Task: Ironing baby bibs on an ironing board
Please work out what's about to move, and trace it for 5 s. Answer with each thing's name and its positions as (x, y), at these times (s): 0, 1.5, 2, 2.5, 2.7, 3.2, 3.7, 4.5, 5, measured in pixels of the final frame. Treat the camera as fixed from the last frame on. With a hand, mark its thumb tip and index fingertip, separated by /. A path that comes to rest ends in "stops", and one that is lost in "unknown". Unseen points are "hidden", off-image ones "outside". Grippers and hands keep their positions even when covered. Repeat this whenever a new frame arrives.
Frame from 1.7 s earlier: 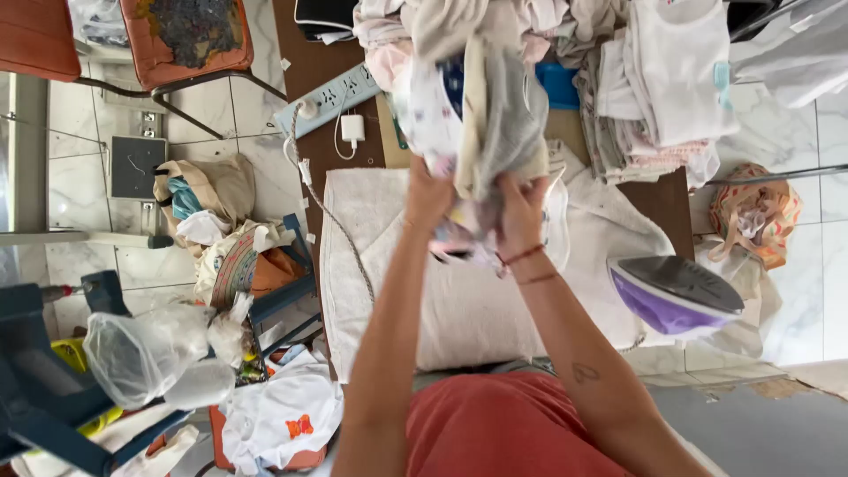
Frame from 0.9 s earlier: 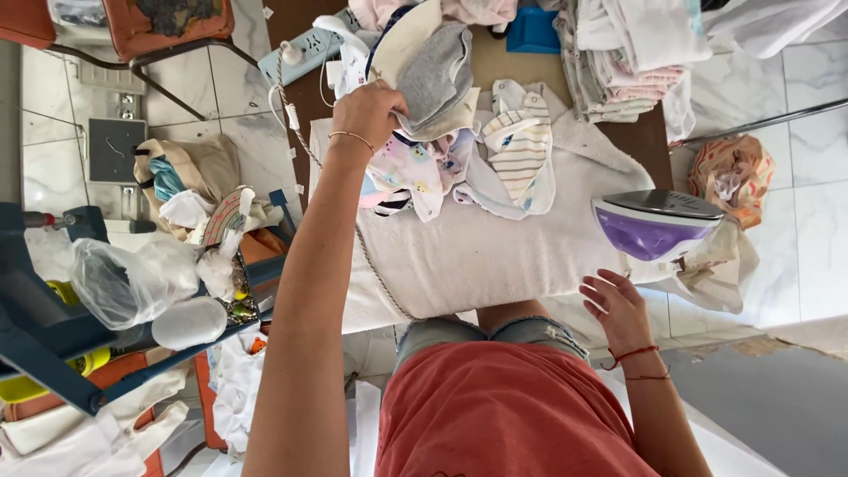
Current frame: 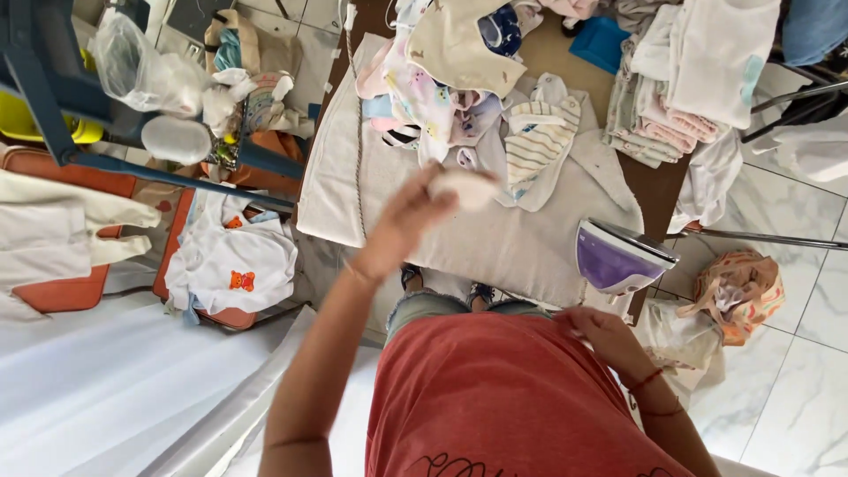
grey bib: (464, 188) (472, 288) (469, 299) (479, 280) (485, 255) (460, 254) (461, 239) (438, 225) (431, 212)
purple and white iron: (623, 258) (623, 258) (623, 258) (623, 258) (623, 258) (623, 258) (623, 258) (477, 244) (464, 245)
left hand: (472, 190)/(460, 164) (448, 316)/(460, 309) (437, 322)/(446, 322) (448, 297)/(454, 295) (452, 270)/(461, 252) (404, 234)/(401, 231) (408, 232)/(399, 229) (392, 234)/(389, 228) (351, 219)/(350, 210)
right hand: (573, 303)/(560, 307) (495, 276)/(510, 292) (497, 287)/(510, 303) (522, 260)/(530, 277) (538, 242)/(542, 252) (476, 184)/(484, 160) (598, 296)/(646, 299) (478, 263)/(506, 247) (458, 267)/(488, 252)

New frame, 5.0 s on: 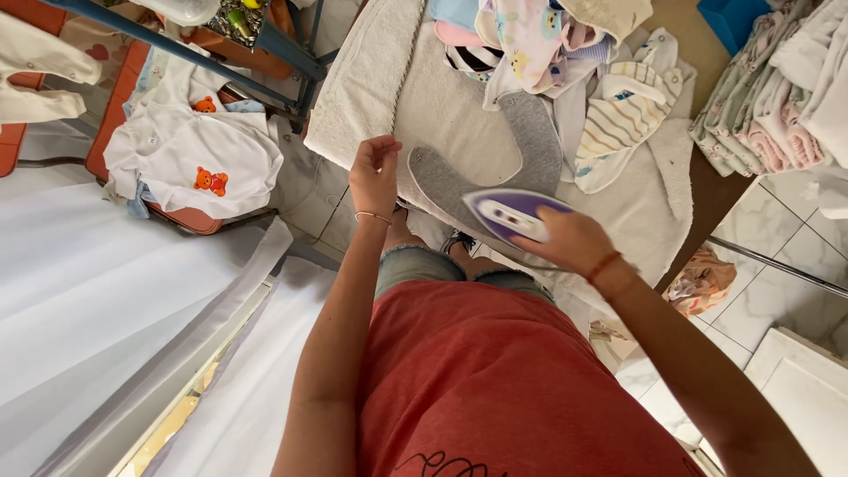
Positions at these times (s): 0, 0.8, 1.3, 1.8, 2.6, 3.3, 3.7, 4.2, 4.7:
grey bib: (517, 183) (517, 183) (517, 183) (517, 183) (548, 196) outside (840, 67) stops
purple and white iron: (519, 219) (562, 197) (563, 232) (541, 223) (669, 268) (657, 264) stops
cream striped bib: (625, 113) (625, 113) (625, 113) (625, 113) (625, 113) (625, 113) (625, 113) (683, 87) (527, 188)
left hand: (392, 154)/(393, 141) (525, 103)/(502, 99) (455, 124)/(451, 108) (413, 165)/(412, 153) (546, 205)/(523, 197) (574, 186)/(577, 177) (542, 207)/(546, 197) (548, 197)/(544, 192) (399, 167)/(441, 172)
right hand: (509, 243)/(542, 231) (550, 193)/(566, 213) (551, 232)/(571, 247) (521, 242)/(546, 229) (637, 246)/(663, 240) outside (741, 151)/(757, 156) (741, 89)/(748, 60) (580, 182)/(578, 180)

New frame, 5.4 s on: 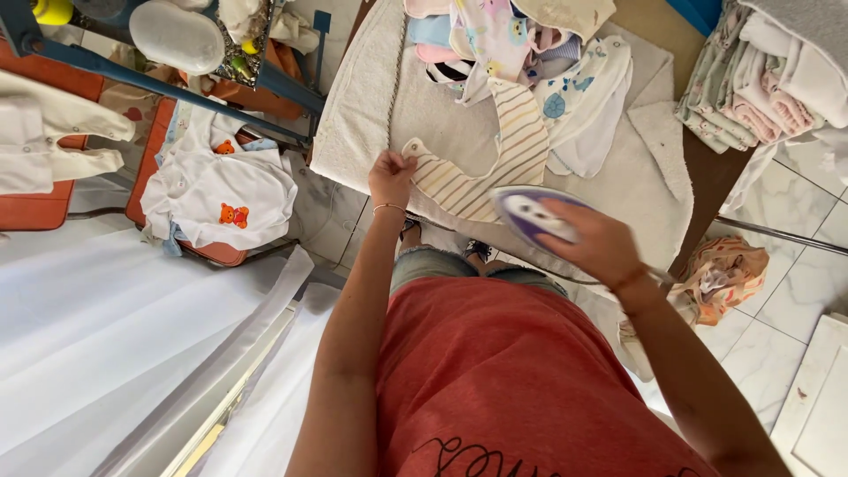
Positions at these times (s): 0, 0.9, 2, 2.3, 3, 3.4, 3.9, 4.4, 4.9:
purple and white iron: (546, 221) (473, 193) (445, 184) (525, 216) (638, 236) (634, 226) (530, 224) (533, 226) (608, 254)
cream striped bib: (488, 183) (490, 146) (452, 123) (452, 123) (516, 166) (539, 207) (513, 176) (498, 187) (512, 203)
left hand: (414, 159)/(400, 168) (406, 141)/(395, 137) (398, 134)/(396, 131) (398, 135)/(396, 132) (536, 221)/(531, 214) (516, 207)/(514, 202) (497, 151)/(491, 143) (463, 127)/(458, 125) (501, 162)/(485, 153)
right hand: (541, 235)/(543, 205) (460, 197)/(463, 161) (432, 194)/(429, 159) (510, 221)/(519, 185) (636, 226)/(665, 209) (629, 215)/(657, 194) (521, 225)/(539, 197) (524, 227)/(541, 201) (604, 248)/(628, 226)

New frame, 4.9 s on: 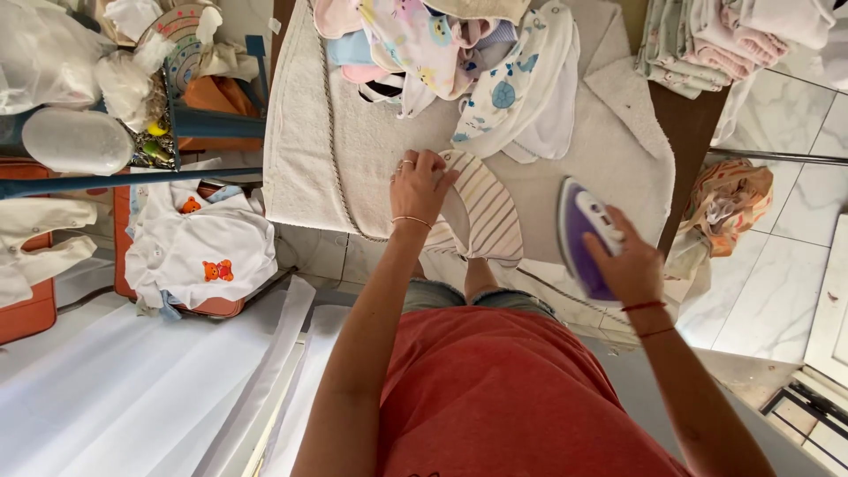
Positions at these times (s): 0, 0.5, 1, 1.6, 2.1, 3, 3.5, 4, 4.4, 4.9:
purple and white iron: (592, 238) (646, 205) (646, 205) (646, 205) (646, 205) (646, 205) (646, 205) (630, 204) (531, 238) (472, 173)
cream striped bib: (480, 212) (479, 212) (479, 212) (565, 167) outside outside stops
white bib with blue whale print: (511, 87) (511, 87) (511, 87) (511, 87) (511, 87) (518, 83) (473, 134) (459, 215) (461, 216) (434, 222)
left hand: (457, 173)/(439, 168) (441, 164)/(427, 165) (394, 214)/(384, 207) (515, 174)/(502, 162) outside (481, 133)/(469, 112) (478, 93)/(478, 80) (535, 304)/(529, 268) (458, 135)/(431, 115) (417, 109)/(412, 103)
right hand: (584, 239)/(604, 210) (514, 270)/(532, 263) (510, 266)/(529, 259) (649, 144)/(649, 117) outside (574, 207)/(573, 184) (592, 181)/(608, 151) (632, 216)/(671, 195) (531, 260)/(532, 231) (459, 177)/(472, 140)

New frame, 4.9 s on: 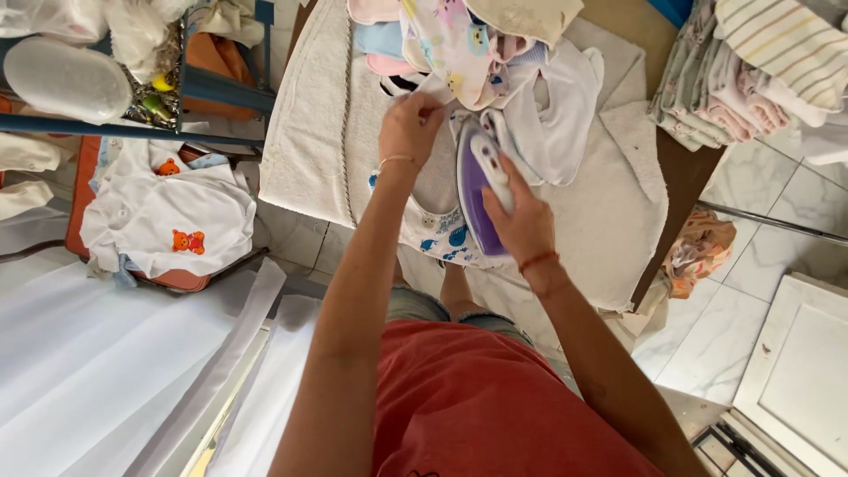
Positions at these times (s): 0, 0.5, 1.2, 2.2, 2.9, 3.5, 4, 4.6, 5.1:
purple and white iron: (485, 188) (487, 182) (492, 208) (423, 228) (430, 237) (461, 261) (484, 266) (467, 255) (494, 174)
white bib with blue whale print: (444, 232) (438, 232) (438, 235) (480, 192) (482, 202) (446, 231) stops
left hand: (442, 114)/(438, 108) (396, 186)/(383, 167) (397, 185)/(384, 173) (374, 186)/(363, 183) (366, 176)/(357, 176) (333, 183)/(337, 182) stops
right hand: (478, 192)/(496, 157) (483, 179)/(502, 144) (487, 212)/(502, 174) (416, 251)/(402, 209) (419, 260)/(411, 219) (456, 280)/(448, 242) (483, 289)/(473, 252) (465, 278)/(450, 251) (484, 172)/(501, 138)

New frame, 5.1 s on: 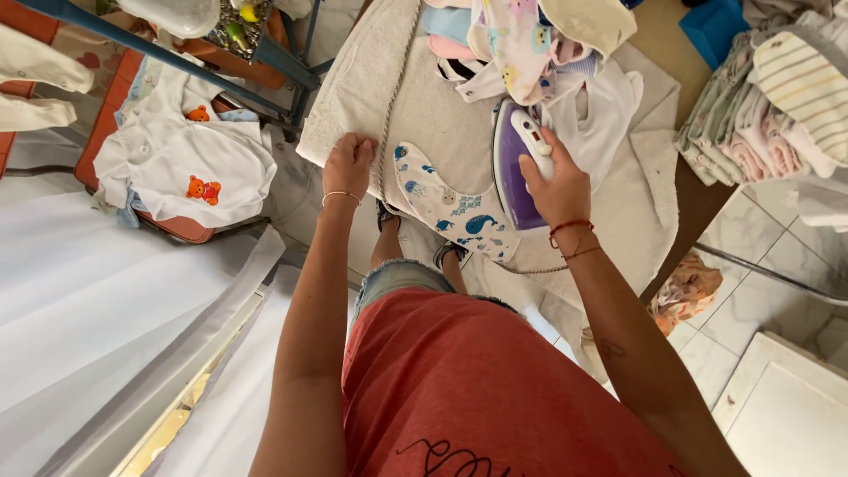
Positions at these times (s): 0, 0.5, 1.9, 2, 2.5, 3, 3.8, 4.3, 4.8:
purple and white iron: (523, 166) (578, 268) (654, 256) (640, 257) stops
mint green bib with white back: (596, 119) (596, 119) (588, 122) (603, 118) (592, 226) (497, 196) (559, 242) (584, 284) (491, 177)
left hand: (369, 146)/(374, 147) (479, 240)/(477, 236) (596, 184)/(596, 173) (620, 179)/(619, 165) (567, 253)/(567, 230) (506, 195)/(502, 201) (594, 257)/(569, 249) (581, 270)/(572, 281) (401, 177)/(406, 185)
right hand: (519, 158)/(540, 129) (572, 272)/(592, 246) (658, 249)/(683, 241) (666, 247)/(726, 240) (668, 196)/(653, 161) (532, 230)/(536, 220) (583, 253)/(585, 282) (653, 294)/(641, 295) (612, 162)/(634, 132)

